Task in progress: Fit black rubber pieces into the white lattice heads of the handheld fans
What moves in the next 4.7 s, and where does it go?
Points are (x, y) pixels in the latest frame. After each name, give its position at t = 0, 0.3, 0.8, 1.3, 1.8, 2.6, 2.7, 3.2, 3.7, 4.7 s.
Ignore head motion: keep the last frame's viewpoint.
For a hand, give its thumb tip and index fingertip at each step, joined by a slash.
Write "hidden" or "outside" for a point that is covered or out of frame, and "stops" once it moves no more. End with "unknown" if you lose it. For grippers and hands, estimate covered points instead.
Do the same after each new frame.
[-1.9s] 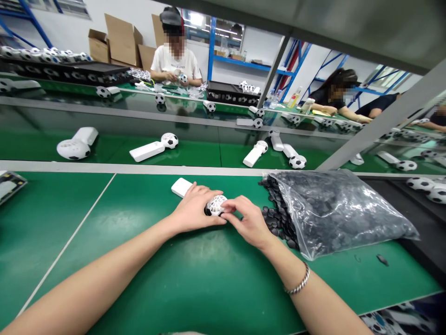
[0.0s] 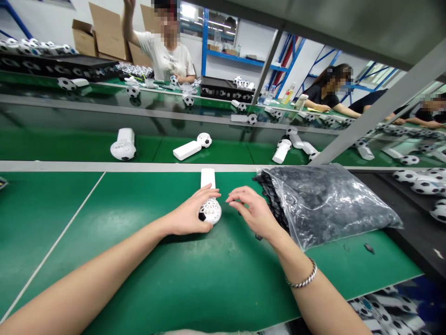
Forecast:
white soccer-ball handheld fan: (209, 198) (209, 198) (210, 195) (210, 195) (218, 197) (220, 204) (220, 204) (222, 204) (181, 143) (235, 151)
white soccer-ball handheld fan: (123, 145) (123, 145) (123, 145) (123, 145) (123, 145) (123, 145) (123, 145) (123, 145) (123, 145) (208, 212)
small black rubber piece: (229, 203) (219, 215) (217, 216) (218, 211) hidden hidden hidden hidden hidden hidden
small black rubber piece: hidden hidden hidden (241, 210) (232, 214) (214, 219) (213, 219) (214, 217) hidden hidden
left hand: (207, 224)/(222, 197) (209, 225)/(223, 198) (216, 222)/(222, 204) (220, 217)/(214, 193) (215, 216)/(218, 200) (214, 225)/(220, 204) (216, 225)/(220, 205) (211, 221)/(218, 207) (185, 153)/(181, 142) (194, 244)/(225, 215)
right hand: (232, 202)/(226, 202) (222, 215)/(222, 213) (216, 221)/(223, 215) (241, 207)/(243, 206) (245, 212)/(240, 213) (218, 218)/(216, 220) (217, 219)/(217, 220) (218, 215)/(222, 214) (260, 202)/(255, 201) (245, 191)/(241, 192)

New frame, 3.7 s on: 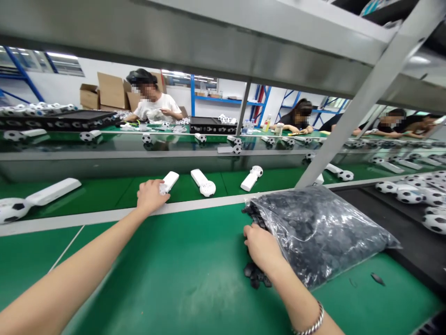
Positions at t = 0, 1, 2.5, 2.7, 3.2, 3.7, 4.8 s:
white soccer-ball handheld fan: (167, 184) (275, 187) stops
white soccer-ball handheld fan: (203, 183) (188, 264) (194, 247) (196, 247) (194, 237) (191, 238) (198, 235)
small black rubber piece: hidden hidden hidden hidden (227, 239) (212, 249) (201, 252)
left hand: (173, 192)/(168, 181) (179, 307)/(213, 261) (207, 257)/(209, 228) (201, 252)/(210, 230) (191, 241)/(210, 224) (209, 265)/(210, 225) (205, 257)/(213, 228)
right hand: (252, 237)/(247, 236) (234, 228)/(230, 228) (251, 222)/(251, 218) (255, 226)/(251, 226) (230, 235)/(222, 234) (216, 249)/(213, 249) (216, 278)/(216, 270)

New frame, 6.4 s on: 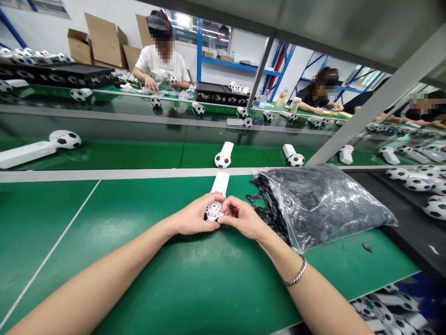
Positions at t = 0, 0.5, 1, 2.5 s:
small black rubber piece: hidden (243, 204) (243, 200) (214, 218)
left hand: (217, 224)/(229, 202) (220, 223)/(221, 199) stops
right hand: (218, 220)/(225, 213) (241, 200)/(242, 200) (244, 200)/(243, 203) (218, 218)/(215, 219)

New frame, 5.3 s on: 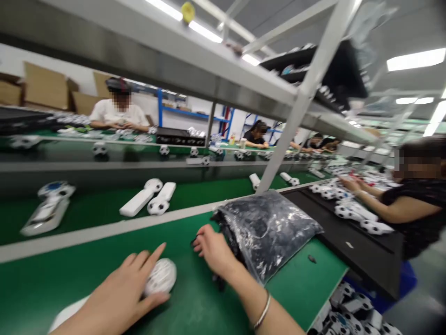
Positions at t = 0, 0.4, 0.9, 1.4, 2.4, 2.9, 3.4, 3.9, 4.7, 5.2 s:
white soccer-ball handheld fan: (139, 288) (148, 281) (148, 282) (148, 283) (145, 256) (149, 261) (149, 261) (148, 259) stops
small black rubber piece: (193, 243) (182, 260) (166, 284) (167, 286) (148, 267) (151, 274) stops
small black rubber piece: hidden hidden hidden hidden (183, 249) (183, 247) (187, 248) (180, 254) (167, 271) (165, 274)
left hand: (165, 288)/(166, 247) (169, 297)/(171, 243) (170, 295)/(173, 249) (166, 291)/(169, 250) (137, 260)/(166, 242) (146, 261)/(172, 247) (143, 262)/(170, 247) (165, 287)/(170, 245) (166, 285)/(170, 247) (167, 282)/(169, 249)
right hand: (200, 239)/(195, 237) (183, 261)/(184, 259) (168, 286)/(177, 273) (182, 252)/(186, 250) (184, 253)/(182, 247) (182, 251)/(181, 245) (189, 246)/(182, 249) (183, 255)/(177, 252) (171, 276)/(169, 276) (168, 274)/(173, 268)

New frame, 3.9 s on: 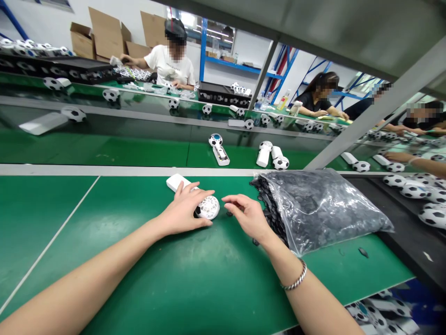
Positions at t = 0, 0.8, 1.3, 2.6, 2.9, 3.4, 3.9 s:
white soccer-ball handheld fan: (198, 199) (197, 199) (198, 197) (210, 199) (211, 199) (211, 199) (213, 203)
small black rubber piece: (225, 203) (214, 212) (211, 214) (200, 218) (201, 218) hidden hidden
small black rubber piece: hidden hidden hidden (221, 209) (212, 220) (213, 219) hidden
left hand: (211, 223)/(215, 193) (212, 222)/(215, 195) (212, 220)/(214, 196) (215, 226)/(218, 202) stops
right hand: (228, 205)/(222, 200) (218, 217)/(216, 216) (214, 215)/(218, 211) (226, 211)/(222, 208) (218, 220)/(214, 223) (233, 201)/(235, 199) (246, 203)/(241, 206)

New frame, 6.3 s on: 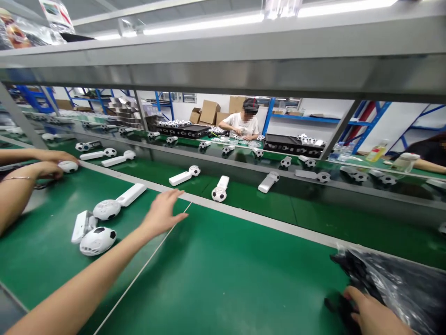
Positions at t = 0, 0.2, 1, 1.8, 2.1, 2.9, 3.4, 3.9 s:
white soccer-ball handheld fan: (93, 236) (98, 231) (246, 228) (276, 270) (277, 269) (280, 272) (277, 257) (278, 256)
small black rubber piece: hidden hidden hidden (322, 271) (298, 281) (290, 284) (273, 270) (275, 268)
left hand: (185, 213)/(182, 193) (121, 232)/(113, 217) (257, 231)/(248, 216) (285, 270)/(276, 248) (286, 288)/(285, 249) (290, 290)/(288, 261) (265, 254)/(292, 256) (284, 289)/(293, 252)

